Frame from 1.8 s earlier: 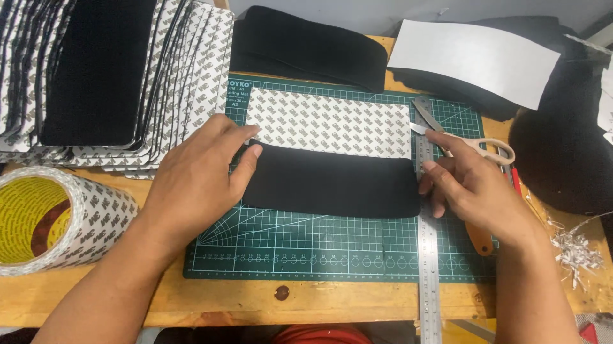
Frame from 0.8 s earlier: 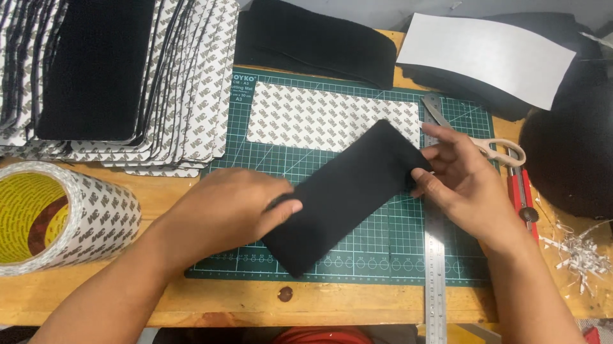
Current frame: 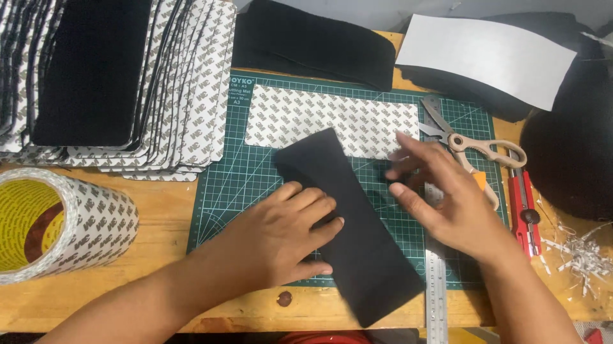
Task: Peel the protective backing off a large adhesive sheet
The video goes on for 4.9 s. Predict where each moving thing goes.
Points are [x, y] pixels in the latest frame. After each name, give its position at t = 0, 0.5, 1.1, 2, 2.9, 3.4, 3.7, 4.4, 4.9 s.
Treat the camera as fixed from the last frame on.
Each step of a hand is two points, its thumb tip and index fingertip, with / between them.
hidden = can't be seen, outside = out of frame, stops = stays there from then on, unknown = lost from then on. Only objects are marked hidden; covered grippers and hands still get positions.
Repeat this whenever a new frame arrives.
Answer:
white printed adhesive sheet: [332, 121] [332, 121] [332, 121] [332, 121] [332, 121] [332, 125] [334, 123] [356, 107] [351, 167]
black rectangular fabric piece: [350, 227] [333, 205] [329, 199] [329, 199] [326, 194] [318, 203] stops
long steel ruler: [435, 251] [435, 251] [435, 196] [464, 195] [467, 240] stops
left hand: [331, 270]/[337, 222] [344, 244]/[324, 209] [331, 232]/[324, 195] [331, 229]/[325, 195] [322, 213]/[316, 173] [279, 164]/[269, 132] [285, 174]/[275, 141] [236, 120]/[218, 76] [251, 148]/[247, 135]
right hand: [396, 191]/[396, 136] [406, 218]/[388, 173] [419, 267]/[419, 221] [463, 245]/[451, 212] [414, 213]/[410, 176] [416, 137]/[431, 128] [410, 127]/[428, 100] [462, 127]/[480, 107] [451, 189]/[462, 166]

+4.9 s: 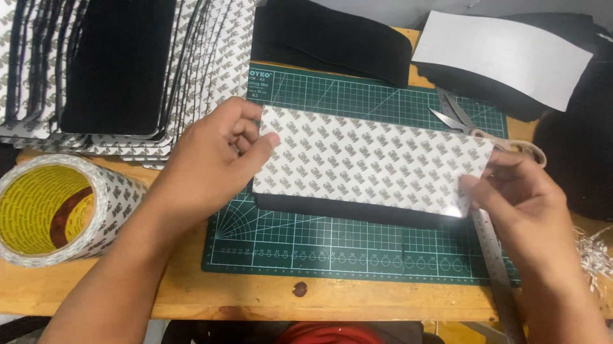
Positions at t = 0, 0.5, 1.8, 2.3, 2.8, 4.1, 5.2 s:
white printed adhesive sheet: [369, 161] [348, 172] [340, 181] [344, 181] [356, 183] stops
left hand: [275, 140]/[268, 127] [269, 153]/[258, 139] [273, 161]/[256, 145] [273, 159]/[260, 142] [265, 157]/[262, 157] [268, 163]/[261, 166] [266, 164]/[272, 138]
right hand: [466, 186]/[479, 162] [445, 192]/[455, 170] [436, 195]/[438, 174] [440, 194]/[442, 174] [448, 195]/[451, 173] [450, 189]/[452, 168] [450, 190]/[453, 168]

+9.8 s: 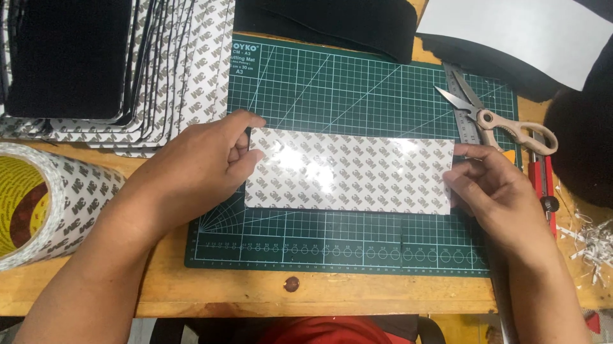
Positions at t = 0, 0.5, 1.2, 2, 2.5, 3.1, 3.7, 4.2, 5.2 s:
white printed adhesive sheet: [350, 172] [351, 173] [362, 171] [376, 114] [352, 117] [347, 113] [341, 112] [339, 117] [339, 123]
left hand: [259, 154]/[263, 127] [262, 149]/[268, 128] [262, 134]/[265, 131] [364, 148]/[367, 122] [437, 173]/[426, 151] [442, 177]/[426, 153] [437, 180]/[427, 172] [435, 183]/[421, 181] [430, 184]/[423, 165]
right hand: [452, 176]/[452, 154] [453, 176]/[454, 155] [472, 178]/[473, 157] [498, 125]/[498, 96] [465, 143]/[446, 125] [451, 178]/[447, 118] [446, 177]/[434, 127] [455, 161]/[436, 132] [457, 148]/[437, 136]

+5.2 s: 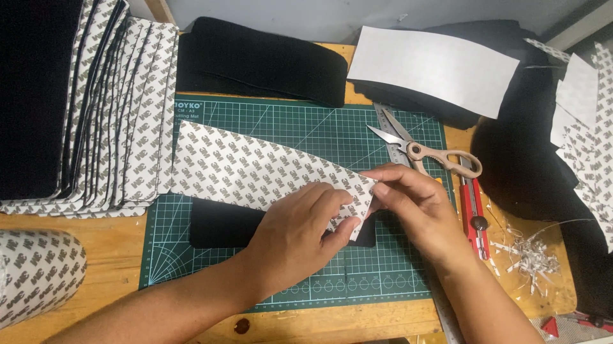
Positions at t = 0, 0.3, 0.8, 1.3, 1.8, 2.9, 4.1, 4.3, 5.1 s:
left hand: [355, 223]/[347, 206] [356, 218]/[345, 213] [361, 223]/[353, 224] [365, 226]/[350, 231] [365, 223]/[353, 229] [363, 217]/[349, 228] stops
right hand: [377, 188]/[361, 178] [378, 195]/[361, 183] [379, 211]/[364, 202] [378, 213]/[357, 207] [376, 217]/[356, 209] [367, 221]/[357, 212] [368, 217]/[358, 216] [366, 222]/[362, 217] [362, 219]/[360, 218]

